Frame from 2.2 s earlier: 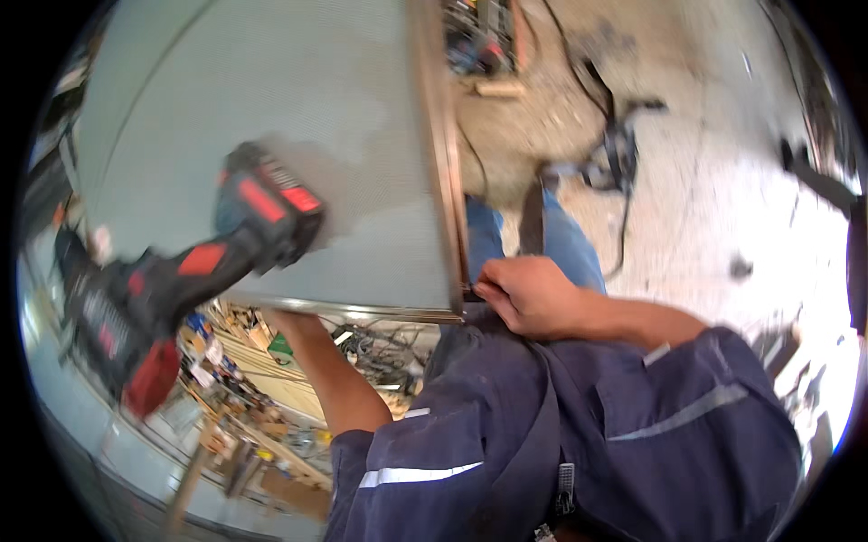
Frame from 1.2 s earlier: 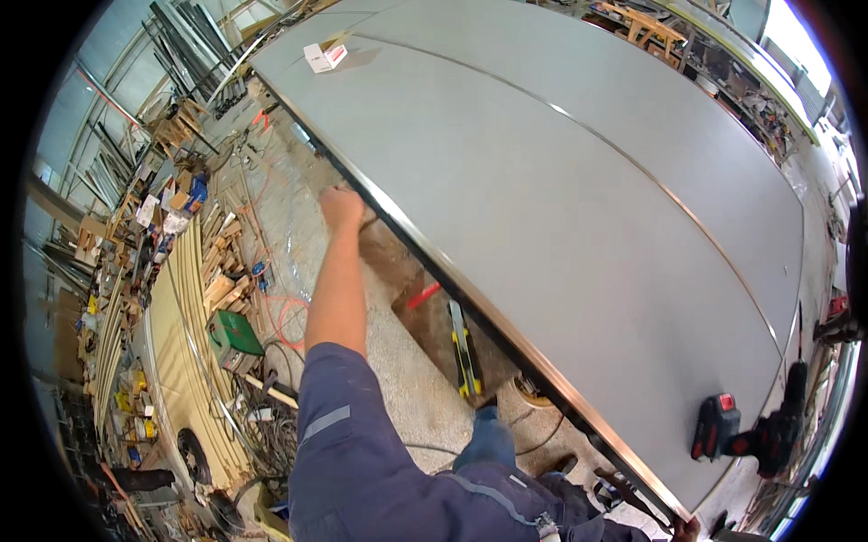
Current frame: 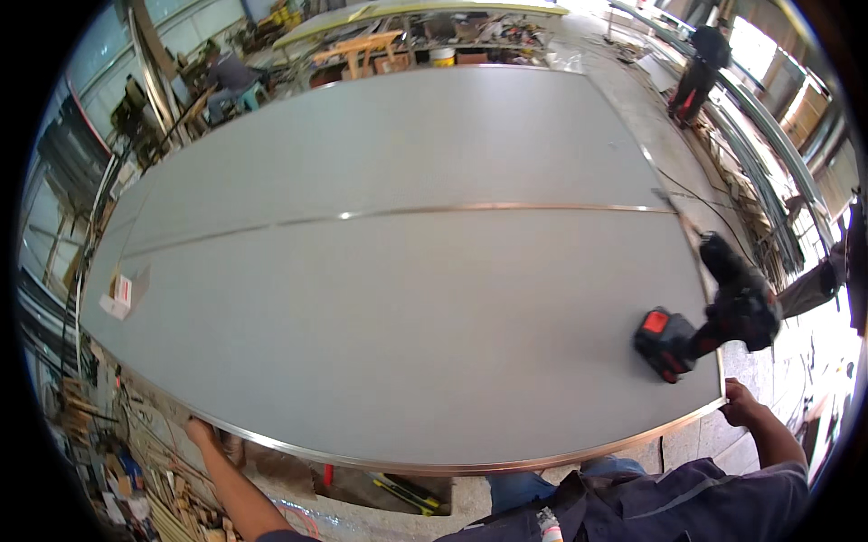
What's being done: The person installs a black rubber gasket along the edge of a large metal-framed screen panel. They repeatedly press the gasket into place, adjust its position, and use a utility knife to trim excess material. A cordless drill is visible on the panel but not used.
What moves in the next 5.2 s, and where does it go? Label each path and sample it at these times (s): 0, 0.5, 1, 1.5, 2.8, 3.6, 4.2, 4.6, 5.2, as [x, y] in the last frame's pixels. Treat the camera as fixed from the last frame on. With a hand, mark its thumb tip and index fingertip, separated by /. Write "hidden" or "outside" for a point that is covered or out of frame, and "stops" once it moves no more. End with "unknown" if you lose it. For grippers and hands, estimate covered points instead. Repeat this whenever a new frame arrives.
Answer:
black rubber gasket strip: [610, 453] [663, 405] [678, 410] [697, 418] [677, 423] [671, 438] [665, 443] [665, 436] [471, 452]
left hand: [189, 410]/[193, 405] [385, 443]/[386, 433] [642, 446]/[630, 444] [674, 415]/[673, 416] [663, 433]/[662, 427] [487, 454]/[471, 451] [460, 453]/[448, 449] [436, 465]/[432, 455] [231, 427]/[239, 429]
right hand: [716, 403]/[707, 399] [666, 412]/[667, 412] [705, 389]/[699, 388] [742, 379]/[735, 382] [696, 411]/[696, 422] [702, 415]/[701, 417] [690, 421]/[689, 420] [685, 418]/[684, 419] [704, 392]/[710, 397]

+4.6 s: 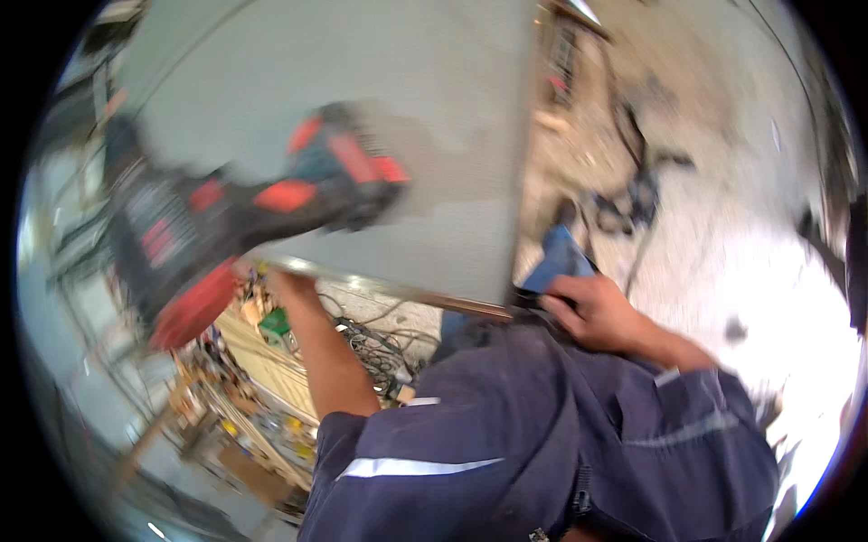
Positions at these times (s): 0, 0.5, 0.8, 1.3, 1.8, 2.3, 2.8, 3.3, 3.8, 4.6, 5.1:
black rubber gasket strip: [529, 301] [301, 227] [252, 208] [235, 212] [297, 240] [530, 295] [474, 306] [495, 307] [571, 244] [505, 307] [509, 318]
left hand: [267, 241]/[276, 227] [185, 229]/[192, 227] [173, 209]/[184, 206] [162, 204]/[167, 199] [184, 210]/[181, 207] [209, 265]/[219, 267] [268, 224]/[280, 216] [261, 224]/[272, 217] [253, 222]/[266, 214] [246, 224]/[258, 218] [245, 219]/[257, 214]
right hand: [549, 303]/[553, 301] [652, 277]/[657, 291] [662, 298]/[671, 315] [653, 314]/[676, 323] [666, 321]/[667, 331] [539, 303]/[547, 298] [526, 317]/[533, 311] [553, 310]/[558, 310] [511, 303]/[517, 299] [552, 303]/[547, 304] [543, 339]/[554, 299]

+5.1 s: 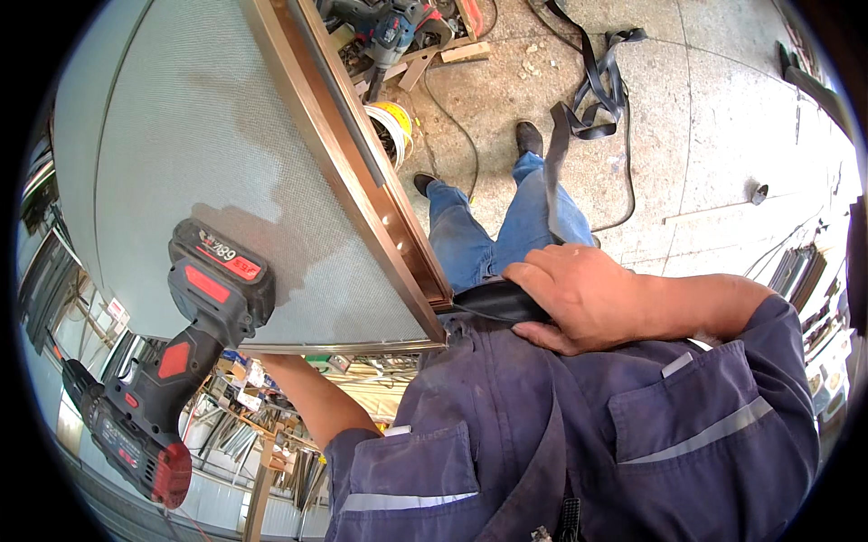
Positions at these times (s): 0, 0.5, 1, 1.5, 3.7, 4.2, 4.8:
black rubber gasket strip: [495, 299] [495, 300] [529, 205] [526, 239] [400, 265] [556, 213] [511, 254]
left hand: [224, 314]/[232, 302] [226, 315]/[234, 304] [223, 309]/[232, 299] [233, 302]/[242, 293] [424, 285]/[439, 278] [466, 249]/[476, 242] [479, 271]/[476, 260]
right hand: [527, 329]/[523, 278] [525, 313]/[530, 297] [492, 302]/[497, 289] [500, 255]/[505, 247] [499, 244]/[496, 226] [634, 179]/[612, 173] [570, 236]/[541, 196]

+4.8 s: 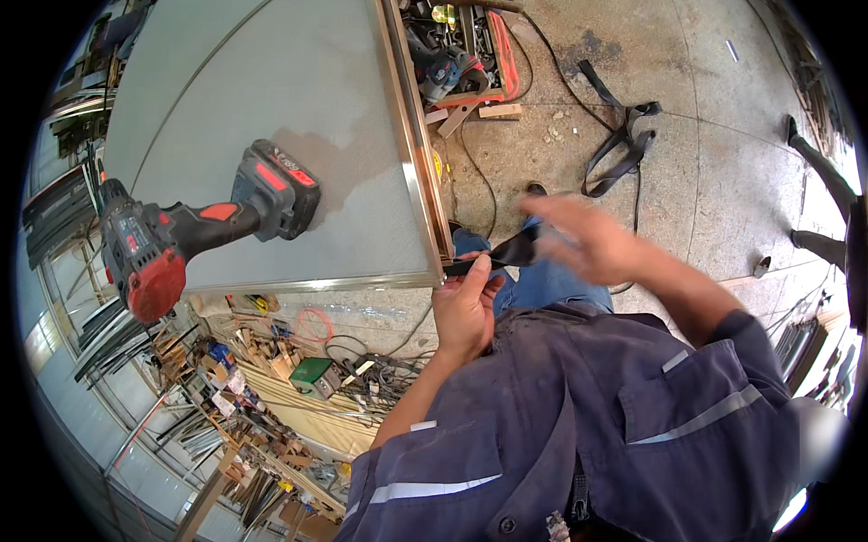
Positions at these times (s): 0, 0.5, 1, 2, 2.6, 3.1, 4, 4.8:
black rubber gasket strip: [509, 252] [488, 267] [468, 284] [505, 289] [501, 291] [485, 292] [541, 248] [243, 258]
left hand: [479, 261]/[478, 253] [476, 272]/[476, 257] [279, 286]/[291, 274] [258, 276]/[265, 264] [253, 275]/[260, 264] [246, 273]/[253, 262] [256, 268]/[261, 261] [181, 272]/[189, 266]
right hand: [560, 241]/[538, 203] [506, 274]/[508, 256] [502, 276]/[507, 271] [526, 294]/[513, 259] [540, 280]/[537, 275] [510, 282]/[510, 271] [516, 251]/[521, 249] [633, 243]/[647, 251]

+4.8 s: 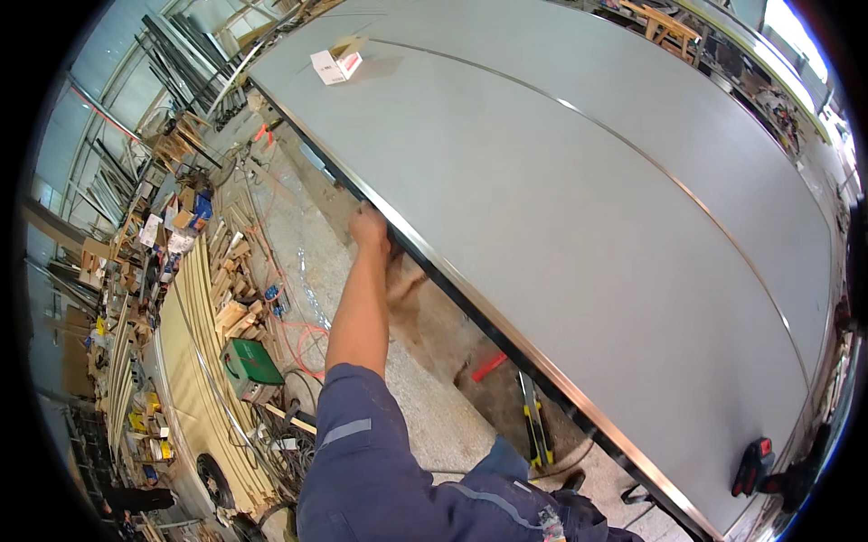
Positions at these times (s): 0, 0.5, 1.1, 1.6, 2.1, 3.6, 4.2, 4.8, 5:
black rubber gasket strip: [522, 360] [501, 366] [502, 363] [615, 466] [685, 520] [667, 534] [677, 533] [666, 535] [666, 536]
left hand: [363, 199]/[372, 206] [322, 186]/[330, 188] [328, 175]/[335, 179] [481, 363]/[485, 363] [641, 483]/[647, 482] [606, 466]/[596, 452] [632, 479]/[625, 465] [608, 463]/[602, 450] [602, 455]/[596, 441]

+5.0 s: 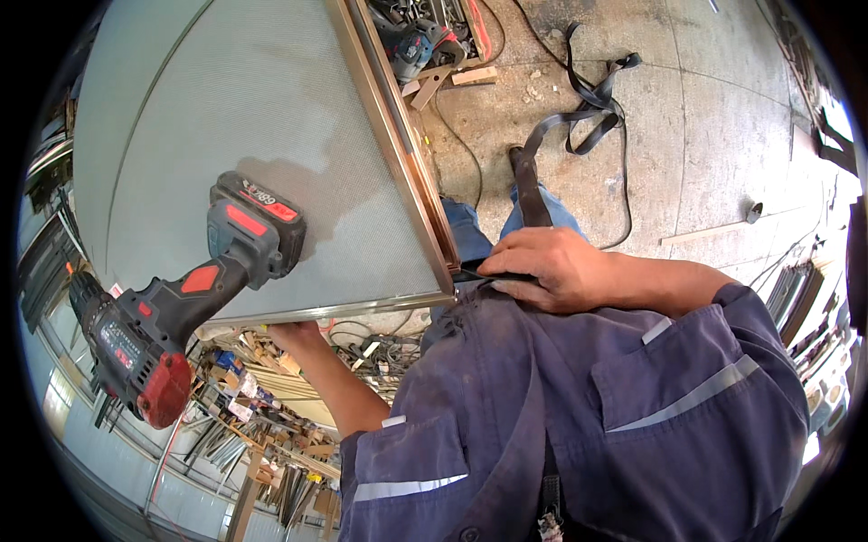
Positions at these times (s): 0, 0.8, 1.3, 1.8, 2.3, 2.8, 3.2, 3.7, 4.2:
black rubber gasket strip: [481, 274] [524, 233] [304, 267] [282, 236] [296, 214] [299, 217] [290, 244] [358, 203] [518, 219]
left hand: [262, 301]/[267, 284] [266, 284]/[269, 279] [217, 303]/[225, 299] [200, 295]/[207, 283] [199, 293]/[205, 280] [201, 293]/[208, 278] [202, 294]/[212, 278] [221, 293]/[227, 289] [256, 335]/[261, 328]
right hand: [502, 284]/[489, 263] [522, 259]/[506, 240] [536, 207]/[537, 198] [614, 139]/[608, 128] [620, 112]/[622, 101] [616, 113]/[617, 111] [579, 163]/[579, 149] [553, 191]/[541, 175] [587, 227]/[581, 208]

